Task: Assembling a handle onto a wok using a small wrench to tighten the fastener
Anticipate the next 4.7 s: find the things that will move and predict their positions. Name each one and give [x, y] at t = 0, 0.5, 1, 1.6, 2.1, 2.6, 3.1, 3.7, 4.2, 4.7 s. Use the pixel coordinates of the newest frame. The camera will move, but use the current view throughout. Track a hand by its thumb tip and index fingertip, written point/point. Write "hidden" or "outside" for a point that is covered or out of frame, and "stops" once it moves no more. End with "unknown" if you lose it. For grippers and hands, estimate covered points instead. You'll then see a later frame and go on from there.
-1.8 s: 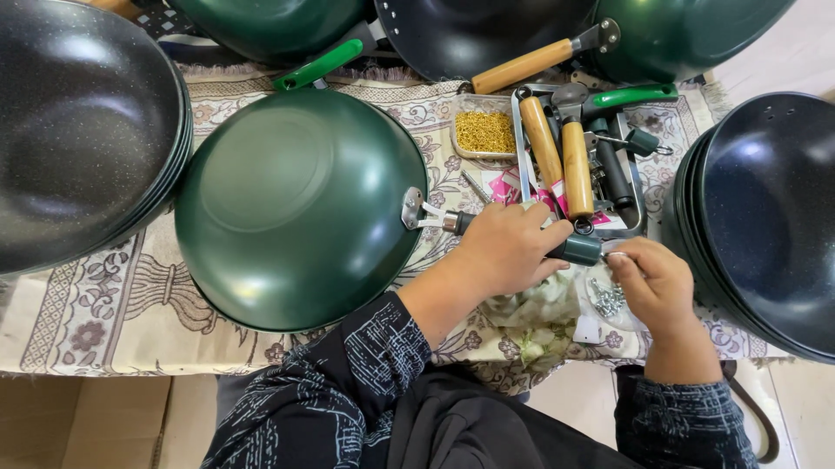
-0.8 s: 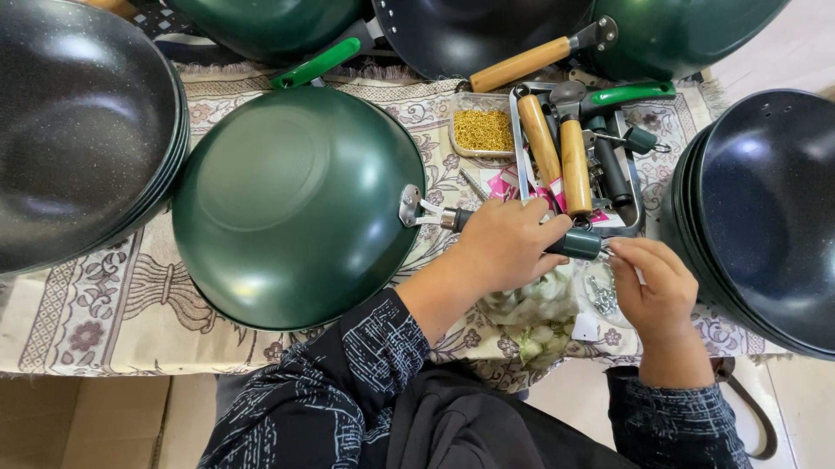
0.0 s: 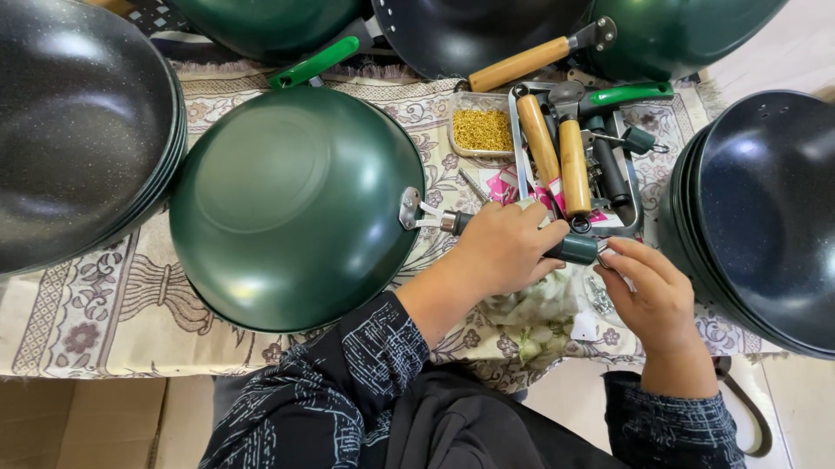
left hand: [558, 264]/[556, 228] [557, 266]/[555, 230] [561, 263]/[556, 229] [566, 275]/[579, 217] [566, 265]/[564, 232] [569, 264]/[565, 229] [569, 264]/[567, 231] stops
right hand: [599, 267]/[607, 257] [608, 246]/[606, 247] [603, 262]/[605, 255] [607, 251]/[594, 244] [601, 266]/[612, 252] [606, 270]/[609, 253] [625, 256]/[614, 244] [608, 270]/[607, 268] [607, 257]/[608, 249] [601, 273]/[607, 269]

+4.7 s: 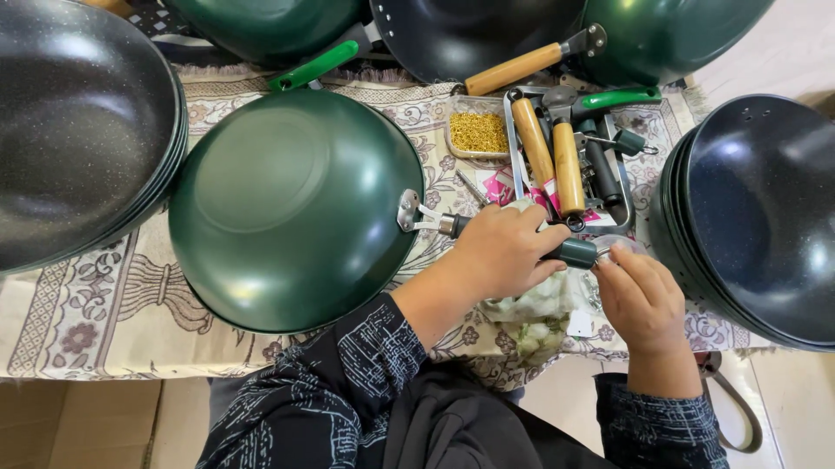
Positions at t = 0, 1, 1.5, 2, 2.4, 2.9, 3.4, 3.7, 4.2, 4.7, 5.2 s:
right hand: [596, 268]/[602, 265] [604, 267]/[611, 259] [604, 258]/[610, 246] [596, 266]/[606, 257] [605, 249]/[601, 242] [591, 266]/[601, 258] [601, 258]/[602, 241] [594, 264]/[599, 260] [607, 269]/[615, 249] [590, 275]/[605, 262] [602, 262]/[611, 250]

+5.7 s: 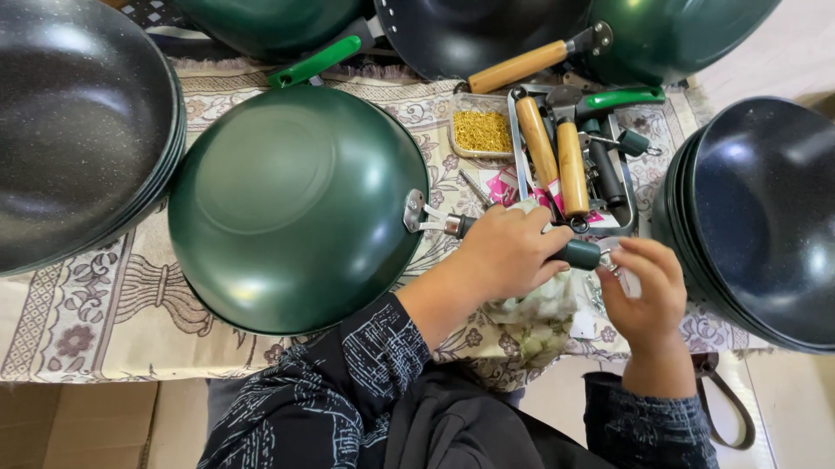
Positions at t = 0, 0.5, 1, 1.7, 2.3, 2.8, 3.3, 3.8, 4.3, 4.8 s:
green wok with dark handle: [299, 210] [299, 211] [298, 211] [298, 212] [302, 211] [308, 211] [311, 207] [306, 209] [309, 210] [313, 201]
metal ring screw fastener: [609, 261] [607, 262] [611, 263] [606, 264] [610, 263] [608, 264] [605, 261] [603, 263] [606, 253] [617, 234]
left hand: [565, 264]/[568, 231] [566, 267]/[562, 235] [567, 268]/[563, 235] [566, 270]/[563, 237] [567, 270]/[564, 238] [566, 271]/[565, 240] [563, 268]/[564, 237] [564, 272]/[562, 239] [527, 278]/[534, 239] [449, 241]/[452, 199]
right hand: [596, 262]/[611, 253] [604, 267]/[612, 259] [610, 266]/[625, 257] [609, 259]/[611, 252] [606, 268]/[614, 262] [595, 277]/[609, 268] [605, 263]/[610, 252] [604, 250]/[601, 246] [614, 237]/[605, 235] [626, 220]/[619, 221]

